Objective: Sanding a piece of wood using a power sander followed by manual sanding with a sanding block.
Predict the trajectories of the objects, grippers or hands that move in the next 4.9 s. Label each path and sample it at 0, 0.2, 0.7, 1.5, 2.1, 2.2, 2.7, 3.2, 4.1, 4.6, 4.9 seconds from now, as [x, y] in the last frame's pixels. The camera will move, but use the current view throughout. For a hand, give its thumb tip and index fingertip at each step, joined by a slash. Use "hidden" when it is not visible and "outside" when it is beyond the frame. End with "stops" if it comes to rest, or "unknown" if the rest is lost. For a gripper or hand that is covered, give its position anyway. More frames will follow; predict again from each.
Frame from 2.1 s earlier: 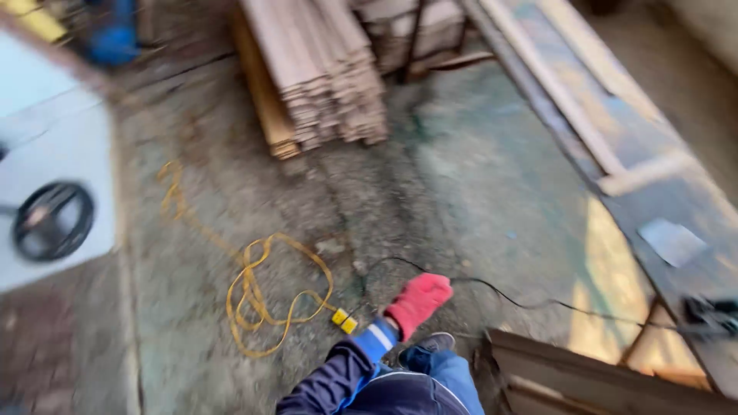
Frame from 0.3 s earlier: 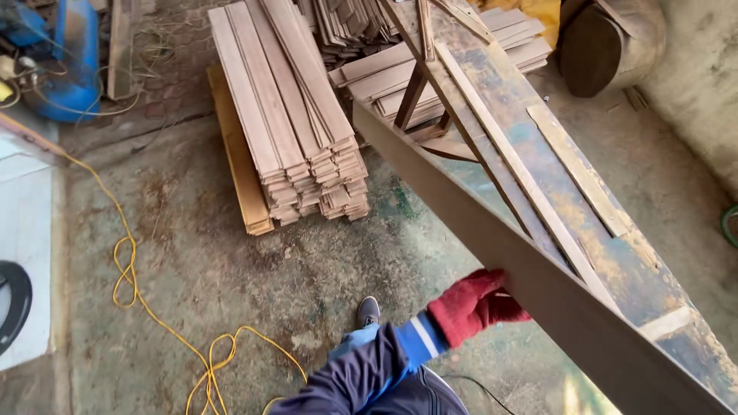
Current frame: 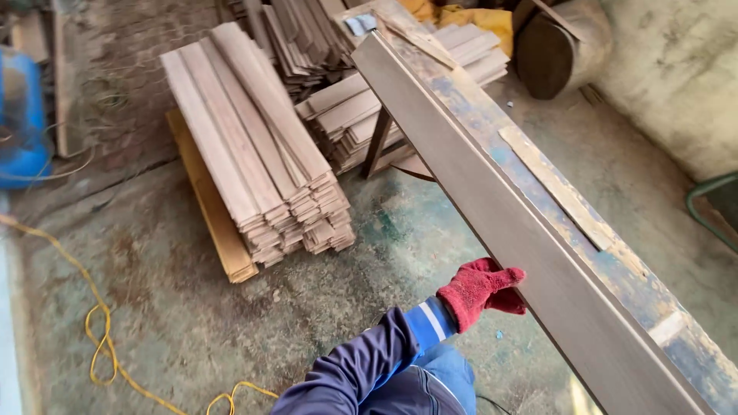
long pale wooden plank: [544, 263] [535, 233] [503, 215] [467, 194] [487, 191] [493, 209] [482, 222] [447, 209] [400, 155] stops
teal power sander: outside outside outside outside outside outside outside outside hidden hidden [561, 296]
left hand: [522, 272]/[510, 272] [529, 261]/[516, 266] [520, 293]/[510, 283] [514, 238]/[499, 228] [493, 253]/[477, 240] [491, 253]/[483, 234] [499, 251]/[496, 216] [530, 262]/[522, 221] [580, 314]/[559, 283] [588, 373]/[572, 382] [587, 371]/[577, 379]

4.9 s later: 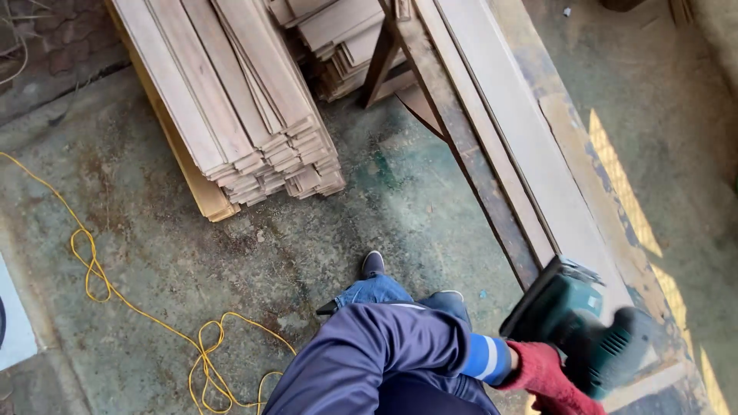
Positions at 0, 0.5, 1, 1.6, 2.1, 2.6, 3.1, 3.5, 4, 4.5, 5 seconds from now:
teal power sander: [577, 329] [492, 131] [491, 30] outside outside outside outside outside [536, 72] [517, 32] outside
left hand: [567, 395]/[551, 391] [549, 235]/[543, 249] [546, 153]/[545, 169] [485, 80]/[474, 107] [436, 8]/[426, 41] outside/[415, 16] [451, 48]/[440, 76] [511, 101]/[485, 143] [570, 197]/[547, 217] [548, 175]/[538, 194] [489, 82]/[469, 116]

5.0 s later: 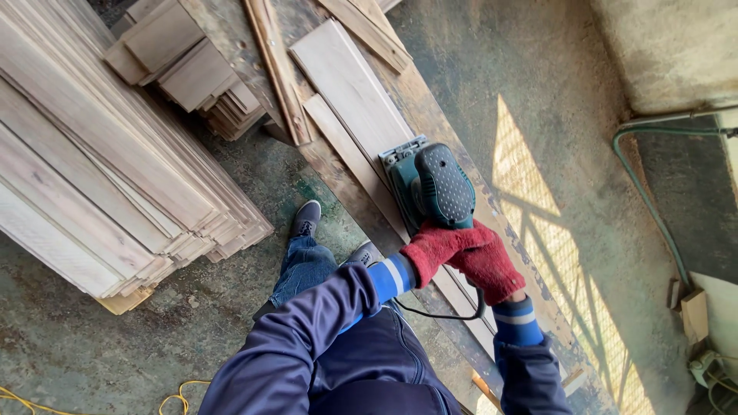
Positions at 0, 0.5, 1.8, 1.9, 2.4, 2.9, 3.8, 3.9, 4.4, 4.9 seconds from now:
teal power sander: [431, 188] [351, 87] [478, 228] [496, 255] [549, 339] [528, 315] [432, 212] [432, 211] [479, 253] [542, 354]
left hand: [489, 227]/[454, 220] [417, 123]/[401, 129] [534, 263]/[506, 250] [551, 291]/[518, 270] [624, 407]/[580, 376] [600, 372]/[551, 342] [506, 261]/[468, 235] [509, 253]/[471, 232] [527, 286]/[491, 272] [607, 414]/[566, 378]
right hand: [439, 252]/[450, 243] [368, 127]/[376, 138] [501, 300]/[502, 295] [517, 331]/[520, 312] [562, 390]/[567, 390] [540, 374]/[547, 371] [455, 270]/[463, 250] [452, 273]/[463, 251] [506, 329]/[506, 324] outside/[556, 397]

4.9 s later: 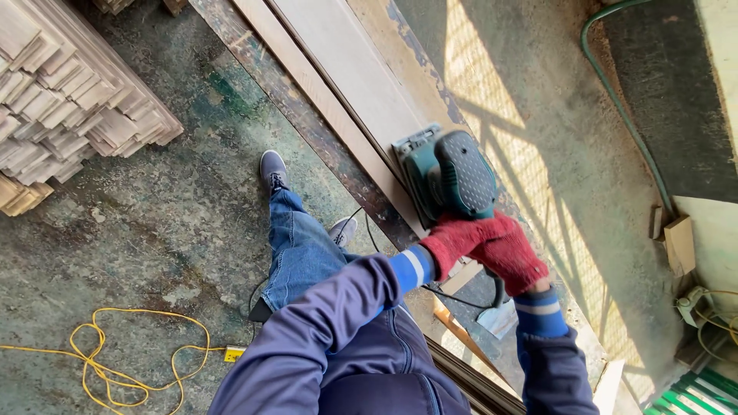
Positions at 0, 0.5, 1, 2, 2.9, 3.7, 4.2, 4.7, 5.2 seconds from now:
teal power sander: [452, 179] [476, 224] [416, 149] [493, 252] [491, 234] [420, 159] [466, 213] [497, 279] [458, 243]
left hand: [520, 223]/[490, 213] [533, 276]/[503, 261] [486, 193]/[462, 182] [536, 301]/[511, 302] [545, 283]/[516, 278] [408, 231]/[431, 201] [496, 257]/[482, 252] [541, 330]/[515, 325] [509, 286]/[486, 285]
right hand: [462, 247]/[470, 224] [486, 287]/[495, 285] [432, 223]/[443, 204] [509, 306]/[508, 303] [501, 285]/[504, 283] [441, 226]/[436, 218] [495, 273]/[489, 268] [508, 337]/[500, 332] [472, 300]/[476, 292]

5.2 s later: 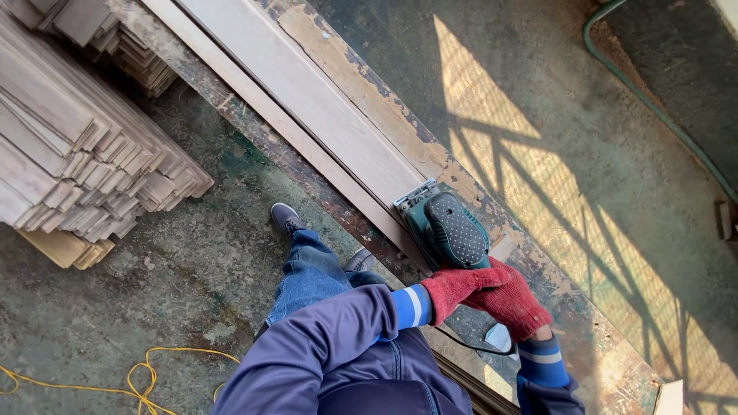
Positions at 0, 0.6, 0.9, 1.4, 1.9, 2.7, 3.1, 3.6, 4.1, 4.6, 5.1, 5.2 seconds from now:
teal power sander: [446, 231] [384, 139] [360, 112] [288, 60] [206, 22] outside outside outside [261, 56] [325, 121] [365, 148] [362, 145]
left hand: [504, 266]/[490, 273] [437, 172]/[447, 177] [410, 120]/[423, 164] [333, 81]/[352, 93] [249, 39]/[268, 47] outside outside [219, 7]/[243, 24] [309, 85]/[318, 93] [372, 141]/[375, 174] [399, 173]/[404, 205] [400, 171]/[404, 198]
right hand: [458, 278]/[465, 272] [394, 186]/[405, 187] [365, 157]/[371, 152] [298, 96]/[305, 94] [197, 44]/[216, 46] outside outside [166, 14]/[175, 9] [243, 80]/[256, 84] [306, 141]/[318, 146] [356, 190]/[364, 189] [354, 193]/[364, 191]

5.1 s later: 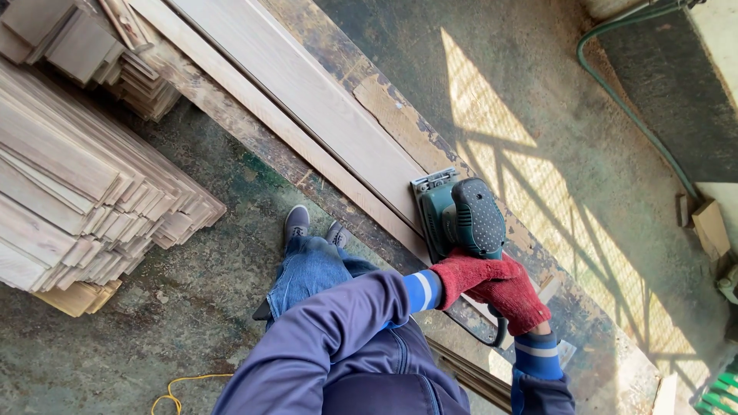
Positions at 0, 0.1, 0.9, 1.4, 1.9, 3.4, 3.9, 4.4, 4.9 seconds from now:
teal power sander: [464, 219] [460, 217] [350, 139] [406, 197] [502, 284] [605, 393] [595, 387] stops
light blue sandpaper piece: [565, 350] [565, 350] [565, 350] [565, 350] [565, 350] [565, 350] [547, 362] [483, 329] [456, 271]
left hand: [513, 259]/[491, 271] [513, 256]/[494, 266] [412, 186]/[409, 190] [459, 261]/[455, 254] [580, 378]/[551, 350] [509, 316]/[508, 315] [532, 329]/[528, 322] [476, 313]/[463, 295] [432, 225]/[427, 199]
right hand: [468, 273]/[474, 270] [469, 278]/[475, 274] [404, 202]/[405, 206] [478, 272]/[462, 268] [557, 370]/[552, 362] outside [561, 370]/[575, 363] [508, 342]/[511, 345] [467, 276]/[471, 267]

